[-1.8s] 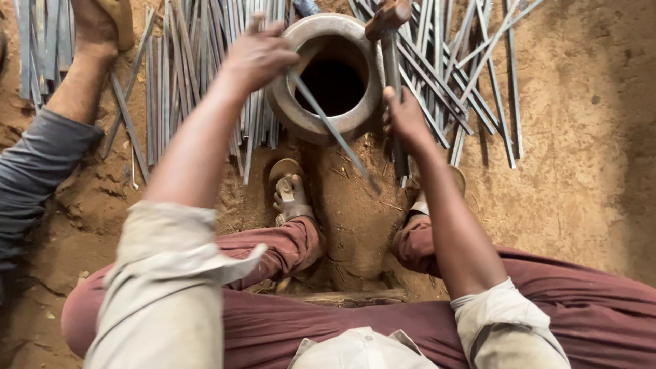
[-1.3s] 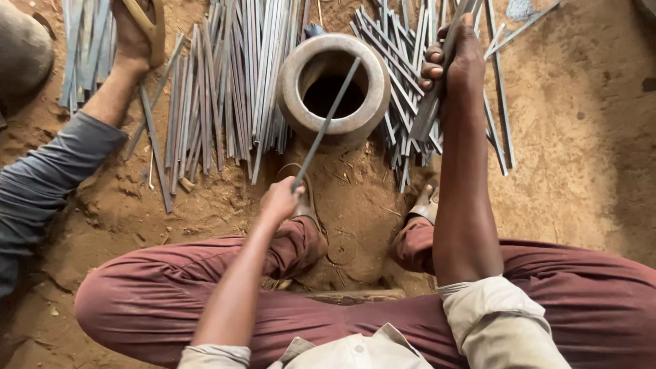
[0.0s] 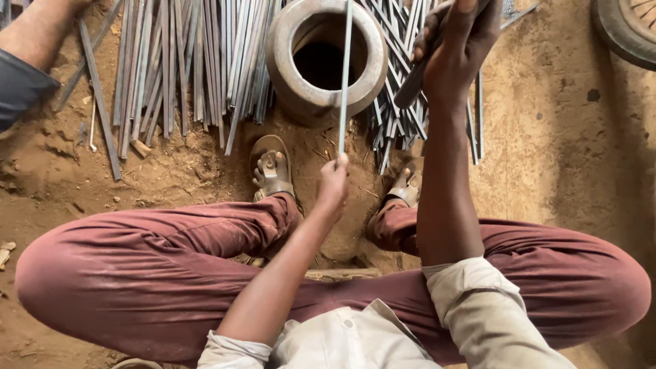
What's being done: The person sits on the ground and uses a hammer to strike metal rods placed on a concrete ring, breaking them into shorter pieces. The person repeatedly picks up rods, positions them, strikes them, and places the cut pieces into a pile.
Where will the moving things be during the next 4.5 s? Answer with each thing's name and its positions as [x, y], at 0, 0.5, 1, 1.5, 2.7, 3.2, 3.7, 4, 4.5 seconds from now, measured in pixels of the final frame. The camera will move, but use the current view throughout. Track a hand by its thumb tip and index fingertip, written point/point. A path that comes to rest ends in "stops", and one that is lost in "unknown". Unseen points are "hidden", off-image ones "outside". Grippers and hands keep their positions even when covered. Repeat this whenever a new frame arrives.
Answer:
hammer with metal handle: [441, 41] [422, 48] [427, 47] [424, 62] [414, 70] [412, 64] [410, 72] stops
square metal rod: [345, 82] [347, 96] [358, 62] [358, 63] [361, 63] [361, 66] [361, 74] [356, 75] [359, 80]
left hand: [341, 157]/[350, 167] [352, 157]/[364, 165] [362, 100]/[386, 99] [361, 107]/[382, 97] [365, 109]/[384, 87] [358, 108]/[380, 87] [361, 109]/[387, 98] [361, 104]/[382, 100] [374, 111]/[383, 112]
right hand: [470, 7]/outside [463, 12]/[447, 10] [460, 7]/[440, 15] [458, 12]/[438, 33] [443, 18]/[423, 35] [441, 16]/[426, 30] [435, 21]/[414, 42] [433, 22]/[412, 44] [428, 22]/[409, 44]

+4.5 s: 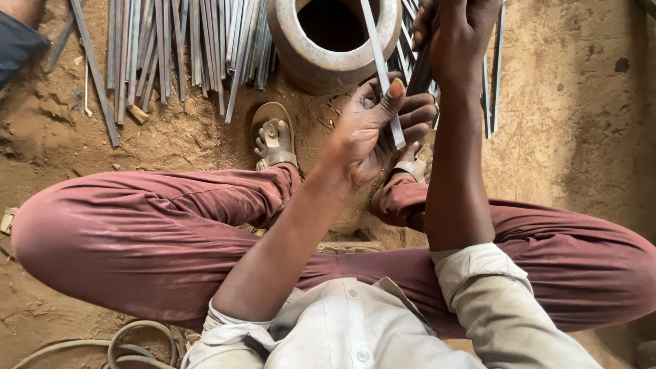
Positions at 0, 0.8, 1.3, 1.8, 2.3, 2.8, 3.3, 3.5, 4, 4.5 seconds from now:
hammer with metal handle: [428, 41] [439, 40] [381, 7] outside [430, 3] [402, 32] [401, 39] [405, 38] [403, 46] [402, 44]
square metal rod: [375, 46] [358, 53] [344, 66] [343, 67] [352, 64] [367, 61] [366, 69] [367, 62] [373, 61] [368, 56]
left hand: [391, 82]/[400, 83] [367, 116]/[368, 125] [338, 135]/[340, 152] [336, 137]/[339, 159] [341, 136]/[346, 157] [357, 120]/[377, 120] [357, 136]/[372, 136] [352, 133]/[367, 132] [369, 118]/[385, 109] [356, 105]/[368, 83]
right hand: outside/[432, 6] outside [377, 17]/[375, 30] outside [420, 21]/[412, 37] [396, 46]/[397, 59] [392, 47]/[395, 59] [393, 49]/[399, 56] [395, 48]/[395, 58] [394, 47]/[394, 59]

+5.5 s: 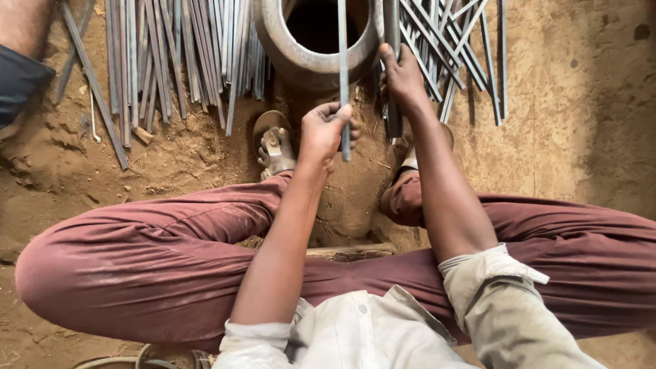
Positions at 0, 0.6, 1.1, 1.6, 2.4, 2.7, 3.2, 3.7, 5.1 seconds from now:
hammer with metal handle: [392, 39] [392, 19] outside outside [388, 53] [395, 63] [390, 69] stops
square metal rod: [343, 51] [340, 36] [338, 46] [336, 59] [345, 68] [346, 66] [340, 67] stops
left hand: [351, 101]/[351, 105] [343, 94]/[339, 101] [340, 112]/[342, 123] [341, 128]/[342, 140] [344, 125]/[346, 135] [341, 123]/[345, 133] [345, 121]/[347, 130] [345, 126]/[344, 133] [347, 121]/[344, 129]
right hand: [386, 43]/[388, 54] [383, 39]/[378, 46] [412, 20]/[404, 29] [419, 8]/[411, 22] [384, 62]/[394, 72] [389, 71]/[398, 78] [381, 81]/[388, 87] stops

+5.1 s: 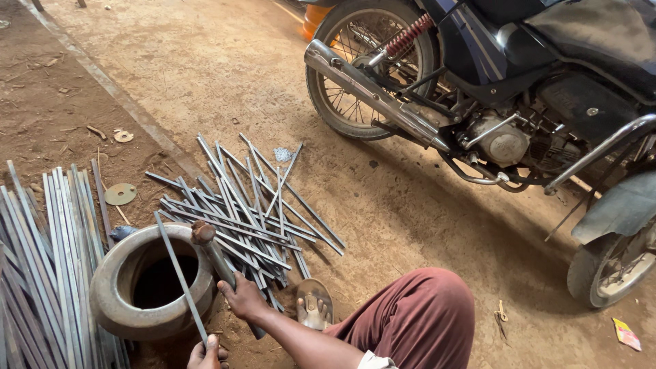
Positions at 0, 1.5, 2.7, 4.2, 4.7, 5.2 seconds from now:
hammer with metal handle: [222, 271] [220, 271] [225, 259] [214, 260] stops
square metal rod: [186, 289] [184, 293] [187, 288] [177, 278] [179, 277] [182, 275]
left hand: [215, 328]/[218, 336] [211, 335]/[216, 342] [212, 323]/[216, 329] [196, 323]/[207, 316] [198, 319]/[208, 315] [182, 298]/[201, 286]
right hand: [218, 284]/[229, 280] [215, 282]/[225, 279] [218, 273]/[232, 264] [211, 276]/[224, 270] [210, 276]/[220, 276] [218, 279]/[220, 276]

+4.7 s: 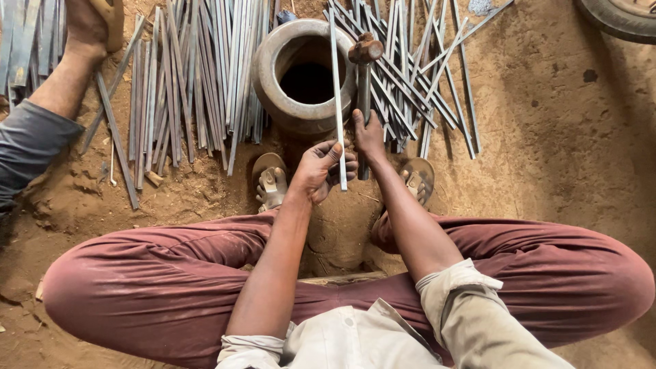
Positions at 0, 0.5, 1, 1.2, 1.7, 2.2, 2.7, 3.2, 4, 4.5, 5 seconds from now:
hammer with metal handle: [364, 97] [365, 95] [366, 96] [366, 96] [366, 93] [364, 92] [364, 92] [364, 92] [363, 91] [364, 93] [385, 39]
square metal rod: [337, 94] [350, 91] [320, 88] [328, 90] [330, 79] [329, 77] [330, 79] [330, 79] [331, 100] [326, 113] [322, 117]
left hand: [338, 144]/[346, 145] [340, 115]/[361, 113] [320, 118]/[338, 116] [326, 120]/[344, 118] [327, 101]/[350, 97] [323, 100]/[349, 98] [320, 99]/[347, 98] [320, 100]/[346, 100] [343, 146]/[356, 146] [338, 164]/[343, 177] [325, 166]/[333, 186]
right hand: [355, 112]/[361, 117] [359, 118]/[362, 117] [358, 111]/[363, 115] [357, 110]/[362, 114] [359, 117]/[359, 115] [357, 116]/[359, 115] [357, 117]/[358, 114] [360, 113]/[356, 112] [355, 108]/[360, 113] [357, 105]/[359, 116] [379, 45]/[372, 58]

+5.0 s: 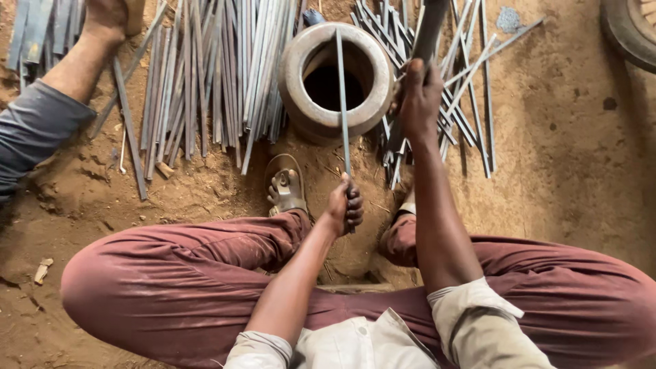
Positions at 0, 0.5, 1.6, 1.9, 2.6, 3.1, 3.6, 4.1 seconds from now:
hammer with metal handle: [421, 56] [394, 53] [391, 100] [386, 110] [373, 125] [349, 115] [359, 125] [366, 117]
square metal rod: [344, 125] [338, 116] [340, 132] [340, 109] [426, 106] [425, 127] [427, 131] hidden
left hand: [342, 174]/[349, 196] [341, 174]/[346, 197] [343, 165]/[352, 176] [374, 121]/[392, 135] [423, 136]/[424, 147] [433, 138]/[424, 148] [448, 136]/[439, 135] [317, 77]/[314, 71]
right hand: [416, 62]/[405, 73] [389, 74]/[383, 82] [381, 106]/[385, 114] [379, 125]/[388, 135] [394, 130]/[405, 135] [396, 121]/[405, 125] [348, 140]/[361, 139] [348, 137]/[360, 135]

